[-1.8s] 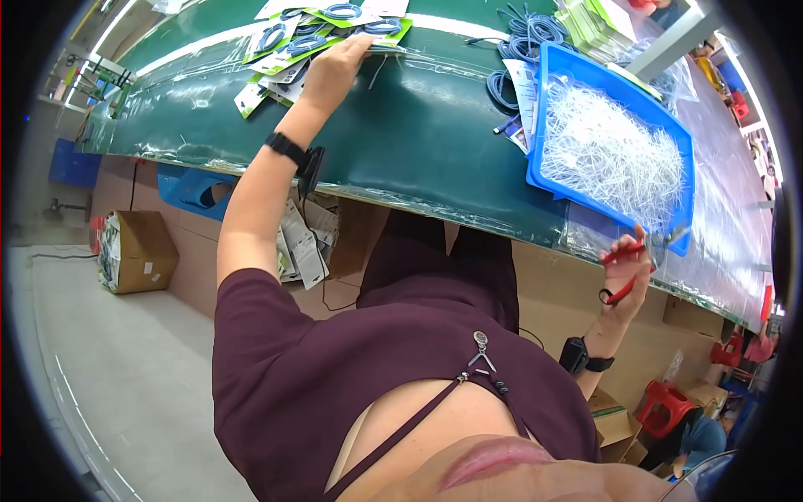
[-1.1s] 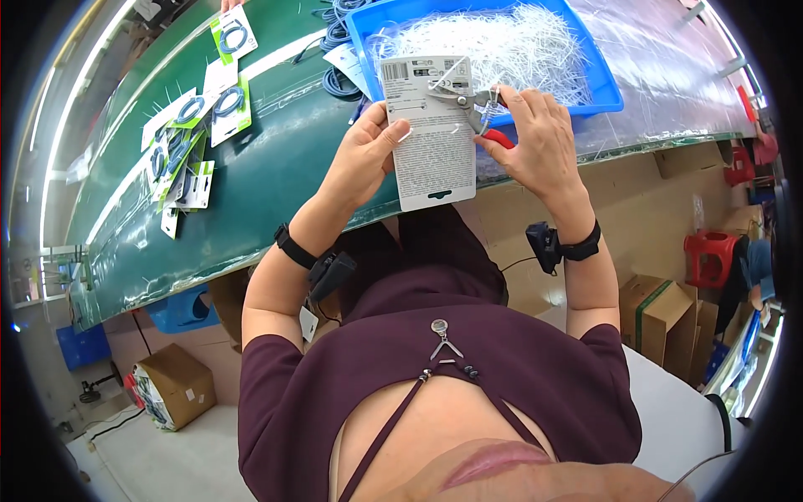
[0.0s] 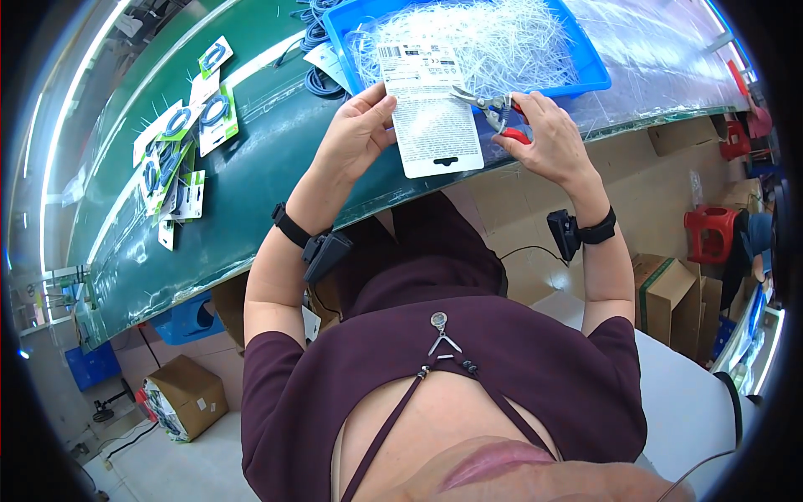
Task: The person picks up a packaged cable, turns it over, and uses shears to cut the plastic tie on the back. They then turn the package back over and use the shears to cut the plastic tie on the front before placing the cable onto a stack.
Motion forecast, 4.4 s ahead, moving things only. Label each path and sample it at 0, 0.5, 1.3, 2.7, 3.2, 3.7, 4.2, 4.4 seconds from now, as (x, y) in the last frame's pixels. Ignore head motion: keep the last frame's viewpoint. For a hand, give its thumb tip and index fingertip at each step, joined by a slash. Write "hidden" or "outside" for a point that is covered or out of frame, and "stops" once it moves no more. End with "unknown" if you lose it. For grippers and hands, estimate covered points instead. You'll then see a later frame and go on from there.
red-handled shears: (497, 110) (493, 110) (528, 103) (466, 119) (490, 136) (483, 88) (525, 63) (526, 64)
carded blue cable package: (432, 109) (434, 102) (410, 114) (386, 126) (402, 135) (417, 147) (246, 319) (256, 336)
left hand: (391, 93)/(406, 80) (403, 90)/(413, 72) (385, 81)/(412, 68) (392, 89)/(416, 89) (406, 93)/(429, 93) (424, 113)/(443, 121) (232, 302)/(248, 295) (228, 331)/(220, 330)
right hand: (502, 136)/(516, 97) (497, 135)/(513, 94) (502, 139)/(519, 92) (479, 155)/(493, 99) (494, 154)/(499, 111) (465, 92)/(483, 64) (510, 50)/(499, 32) (514, 55)/(497, 34)

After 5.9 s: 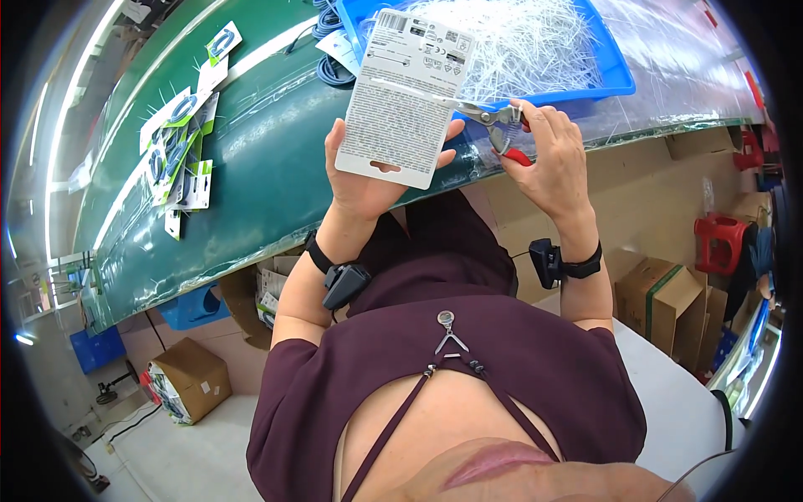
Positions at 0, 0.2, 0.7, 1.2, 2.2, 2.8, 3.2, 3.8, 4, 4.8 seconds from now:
red-handled shears: (501, 125) (495, 126) (491, 117) (499, 87) (482, 101) (511, 102) (506, 81) (511, 101) (525, 112) (514, 49)
carded blue cable package: (404, 98) (415, 102) (414, 94) (426, 102) (444, 100) (426, 69) (409, 57) (404, 47) (408, 44) (423, 52)
left hand: (327, 114)/(407, 82) (341, 115)/(420, 87) (358, 108)/(428, 82) (360, 129)/(435, 97) (391, 109)/(448, 89) (430, 139)/(412, 71) (412, 133)/(403, 75) (374, 99)/(399, 73) (363, 95)/(396, 73) (386, 112)/(429, 92)
right hand: (512, 149)/(518, 100) (504, 149)/(508, 100) (502, 137)/(506, 100) (500, 111)/(510, 82) (495, 124)/(503, 85) (504, 126)/(519, 100) (511, 107)/(532, 71) (501, 122)/(512, 116) (510, 121)/(513, 140) (489, 64)/(494, 49)

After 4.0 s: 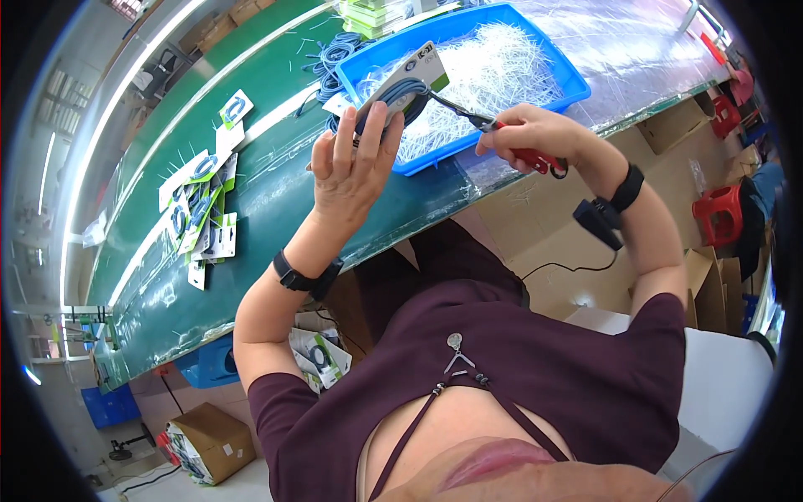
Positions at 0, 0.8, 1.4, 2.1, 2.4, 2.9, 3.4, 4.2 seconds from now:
red-handled shears: (496, 129) (479, 84) (481, 73) (501, 93) (516, 86) (530, 93) (519, 129) (473, 142)
carded blue cable package: (399, 95) (411, 100) (314, 142) (286, 354) hidden hidden hidden hidden
carded blue cable package: (235, 108) (235, 108) (235, 108) (235, 108) (235, 108) (236, 115) (248, 127) (408, 113)
white-backed cable package: (228, 137) (228, 137) (228, 137) (228, 137) (228, 137) (236, 145) (261, 176) (261, 176)
left hand: (371, 139)/(395, 117) (390, 150)/(421, 128) (326, 204)/(315, 167) (235, 337)/(212, 345) (250, 133)/(228, 120) (251, 129)/(234, 126) (261, 145)/(250, 141) (378, 146)/(387, 123)
right hand: (485, 139)/(492, 155) (462, 100)/(464, 87) (470, 81)/(490, 70) (499, 97)/(479, 77) (522, 92)/(489, 74) (536, 98)/(512, 85) (521, 144)/(491, 119) (480, 161)/(489, 119)

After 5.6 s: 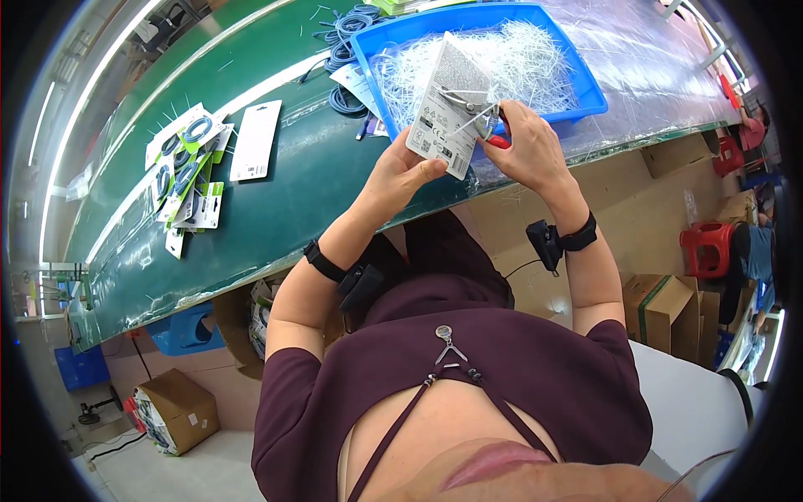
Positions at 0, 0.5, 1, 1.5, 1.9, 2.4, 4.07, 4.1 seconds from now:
red-handled shears: (484, 117) (490, 121) (492, 144) (488, 144) (526, 112) (526, 108) (526, 62) (531, 67)
carded blue cable package: (449, 107) (456, 112) (436, 94) (447, 93) (467, 102) (425, 93) (213, 179) (196, 213)
left hand: (446, 159)/(438, 125) (451, 163)/(444, 128) (438, 141)/(433, 115) (454, 145)/(444, 114) (464, 155)/(451, 104) (411, 118)/(430, 105) (229, 215)/(233, 206) (214, 245)/(213, 237)
right hand: (486, 135)/(501, 113) (493, 140)/(505, 120) (499, 161)/(504, 134) (494, 162)/(498, 139) (500, 127)/(490, 106) (501, 135)/(516, 105) (506, 69)/(517, 54) (511, 67)/(520, 54)

